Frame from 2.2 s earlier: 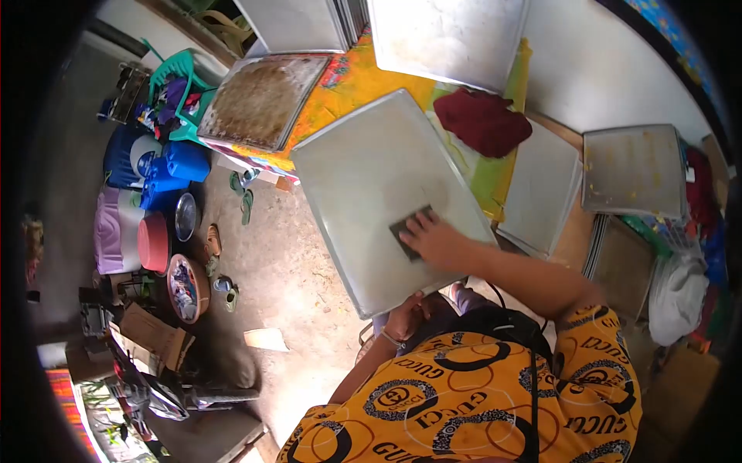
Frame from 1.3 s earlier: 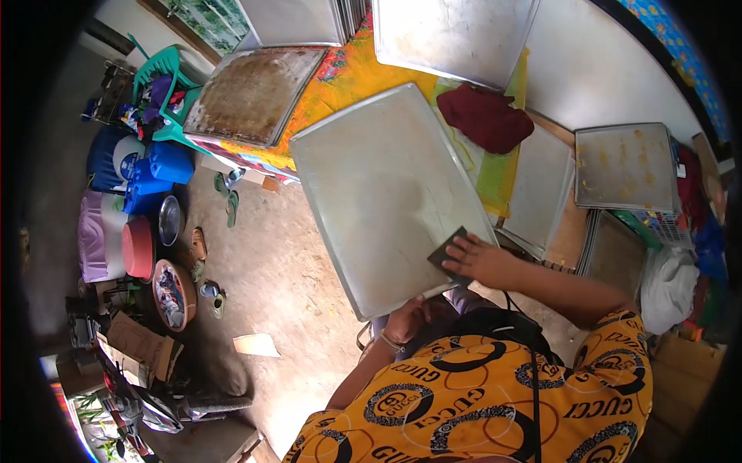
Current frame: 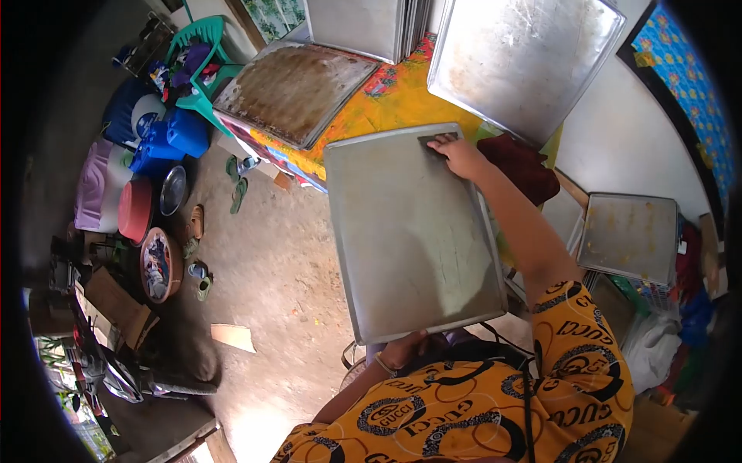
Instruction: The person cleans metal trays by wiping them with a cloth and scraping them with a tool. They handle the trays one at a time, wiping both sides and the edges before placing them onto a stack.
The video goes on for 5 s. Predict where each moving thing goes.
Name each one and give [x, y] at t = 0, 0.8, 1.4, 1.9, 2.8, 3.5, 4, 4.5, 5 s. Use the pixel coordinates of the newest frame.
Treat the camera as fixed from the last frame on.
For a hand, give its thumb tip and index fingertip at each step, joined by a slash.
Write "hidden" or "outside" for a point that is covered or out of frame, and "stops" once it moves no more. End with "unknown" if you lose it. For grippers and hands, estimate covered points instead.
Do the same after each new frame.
metal baking tray: [412, 231] [404, 232] [407, 245] [411, 266] [400, 244] [374, 240] [376, 226] [376, 221] [374, 227]
dark square scraper: [437, 147] [345, 172] [439, 227] [475, 322] [490, 240] stops
maroon cloth: [522, 168] [522, 168] [522, 168] [522, 168] [509, 158] [491, 255] [435, 217] [446, 148] [342, 276]
left hand: [424, 331]/[430, 332] [424, 332]/[423, 338] [423, 332]/[428, 330] [414, 347]/[421, 336] [398, 336]/[402, 326] [389, 319]/[402, 300] [402, 307]/[410, 292] [404, 308]/[406, 288] [404, 308]/[412, 294]
right hand: [449, 157]/[428, 142] [350, 180]/[336, 173] [437, 244]/[432, 229] [487, 329]/[471, 317] [510, 170]/[525, 148] [490, 272]/[509, 255] [417, 208]/[429, 185] [422, 135]/[441, 117] [341, 311]/[332, 279]

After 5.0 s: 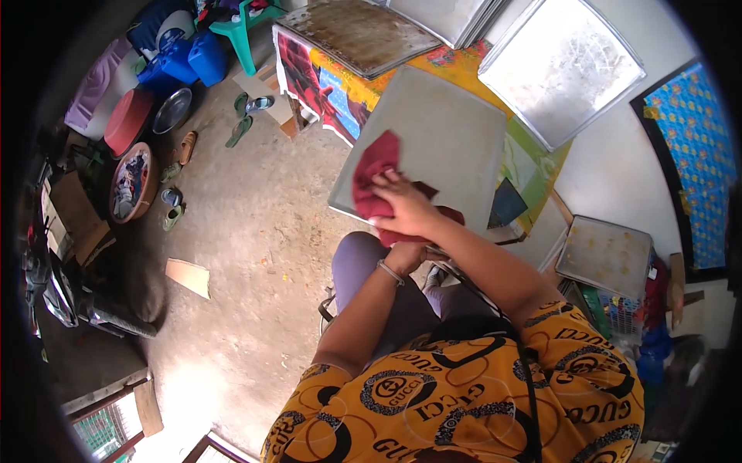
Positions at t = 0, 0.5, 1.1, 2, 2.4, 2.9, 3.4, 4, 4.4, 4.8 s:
metal baking tray: [429, 150] [441, 148] [425, 164] [427, 174] [439, 151] [436, 162] [444, 147] stops
maroon cloth: [385, 188] [371, 188] [494, 157] [401, 129] [383, 208] [481, 267] [559, 316] [565, 324] [588, 319] [518, 220]
left hand: [437, 234]/[444, 226] [417, 225]/[415, 212] [417, 230]/[411, 212] [418, 230]/[416, 217] [418, 233]/[424, 221] [416, 236]/[427, 218] [412, 204]/[437, 195] [363, 284]/[351, 262] [339, 340]/[325, 328] [324, 323]/[320, 329]
right hand: [374, 223]/[374, 187] [379, 151]/[373, 140] [477, 133]/[502, 127] [380, 135]/[383, 110] [371, 230]/[354, 211] [476, 268]/[466, 250] [567, 299]/[566, 289] [588, 310]/[589, 307] [615, 290]/[614, 285] [527, 204]/[539, 201]

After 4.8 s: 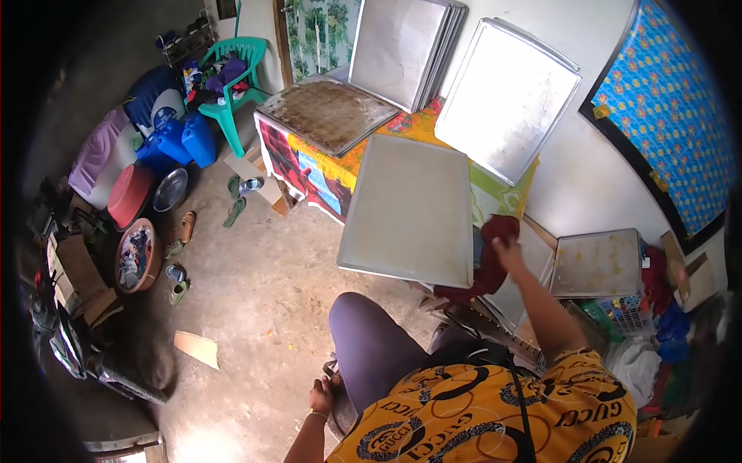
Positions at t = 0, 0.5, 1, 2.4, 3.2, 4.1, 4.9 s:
metal baking tray: [408, 208] [408, 208] [408, 208] [408, 208] [408, 208] [415, 221] [347, 227]
maroon cloth: [492, 257] [495, 231] [496, 229] [493, 329] [485, 334] [484, 317] [478, 276]
left hand: [325, 377]/[323, 383] [325, 376]/[328, 385] [319, 356]/[318, 361] [305, 249]/[298, 233] [422, 290]/[427, 293] [354, 249]/[367, 253] [277, 275]/[290, 272]
right hand: [495, 240]/[508, 234] [490, 241]/[504, 237] [490, 242]/[504, 238] [504, 320]/[503, 316] [496, 323]/[497, 319] [498, 278]/[483, 287] [500, 243]/[488, 243]

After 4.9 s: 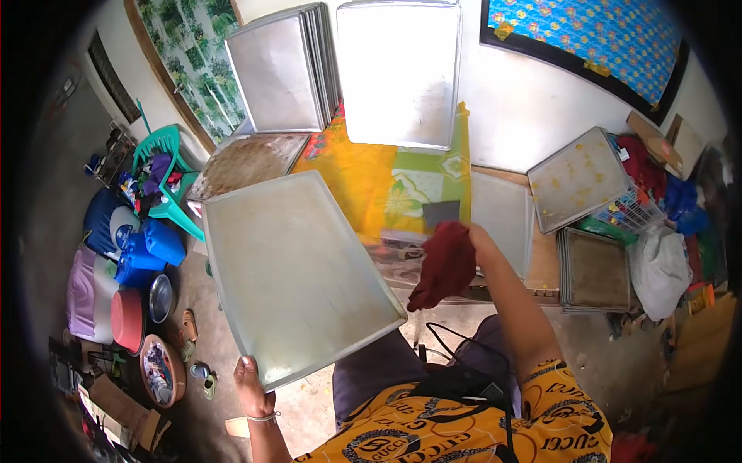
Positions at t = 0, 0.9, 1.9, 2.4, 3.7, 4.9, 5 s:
metal baking tray: [296, 278] [380, 247] [387, 235] [379, 246] [384, 242] [392, 242] [390, 244]
maroon cloth: [444, 264] [551, 282] [391, 273] [400, 199] [385, 209] [446, 310] [458, 285]
left hand: [245, 356]/[257, 346] [398, 320]/[416, 317] [404, 299]/[407, 283] [405, 301]/[412, 288] [398, 301]/[404, 289] [408, 309]/[420, 301] [412, 310]/[421, 301]
right hand: [451, 220]/[439, 226] [595, 238]/[563, 236] [390, 301]/[392, 266] [393, 205]/[402, 185] [378, 222]/[387, 200] [456, 331]/[452, 306] [464, 301]/[465, 276]

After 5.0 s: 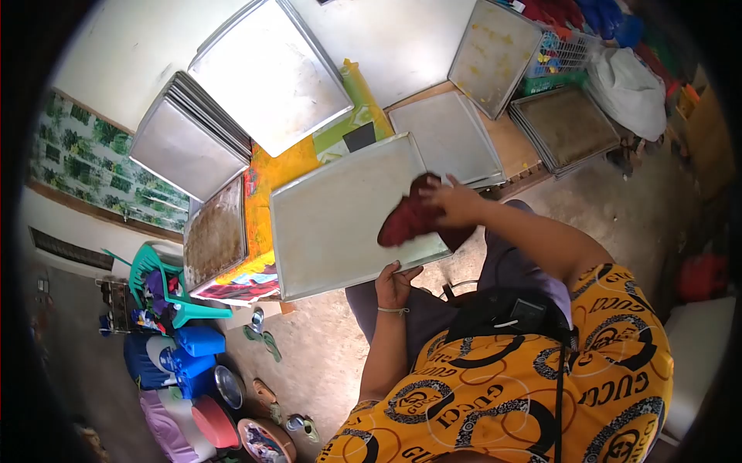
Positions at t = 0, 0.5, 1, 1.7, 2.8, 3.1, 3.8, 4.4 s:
metal baking tray: [351, 218] [350, 226] [362, 227] [358, 227] [269, 241] [221, 227] [242, 217] [218, 142]
maroon cloth: [422, 215] [369, 202] [405, 188] [402, 190] [385, 186] [333, 190] [192, 164] [157, 255]
left hand: [395, 262]/[399, 249] [396, 264]/[396, 252] [397, 262]/[402, 250] [398, 264]/[398, 252] [204, 336]/[202, 304] [155, 312]/[168, 299] [188, 280]/[202, 280] [204, 281]/[155, 273]
right hand: [436, 225]/[425, 204] [374, 226]/[362, 200] [412, 200]/[403, 176] [413, 204]/[404, 179] [388, 194]/[388, 177] [332, 195]/[335, 174] [214, 212]/[160, 168] [195, 290]/[124, 245]

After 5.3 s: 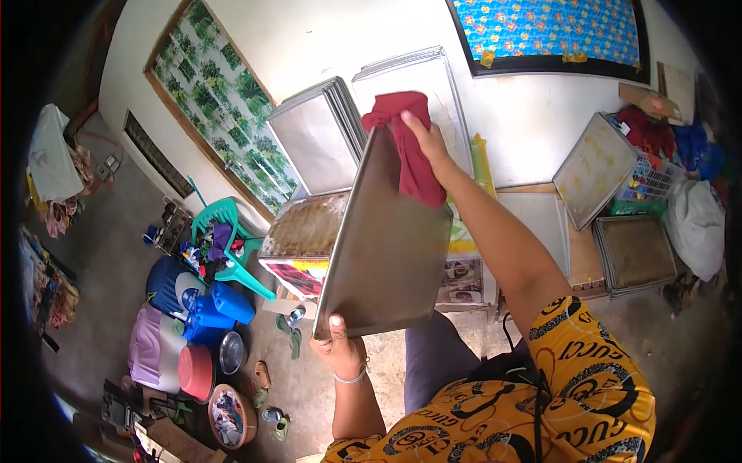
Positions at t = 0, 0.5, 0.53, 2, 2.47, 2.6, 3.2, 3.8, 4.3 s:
metal baking tray: [386, 243] [357, 215] [358, 219] [419, 218] [411, 255] [414, 260] [424, 229] [421, 177] [420, 216]
maroon cloth: [408, 145] [328, 107] [324, 123] [359, 266] [449, 138] [456, 135] [318, 179] [338, 242] [353, 187]
left hand: [336, 320]/[328, 298] [316, 356]/[326, 312] [329, 342]/[333, 308] [368, 322]/[354, 309] [372, 326]/[368, 317] [376, 329]/[373, 322] [385, 335]/[369, 298] [401, 256]/[402, 259] [382, 263]/[374, 255]
right hand: [405, 111]/[398, 121] [319, 104]/[332, 79] [314, 134]/[325, 98] [373, 285]/[346, 249] [449, 122]/[447, 115] [459, 115]/[455, 115] [318, 200]/[320, 135] [339, 283]/[307, 242] [355, 178]/[348, 139]

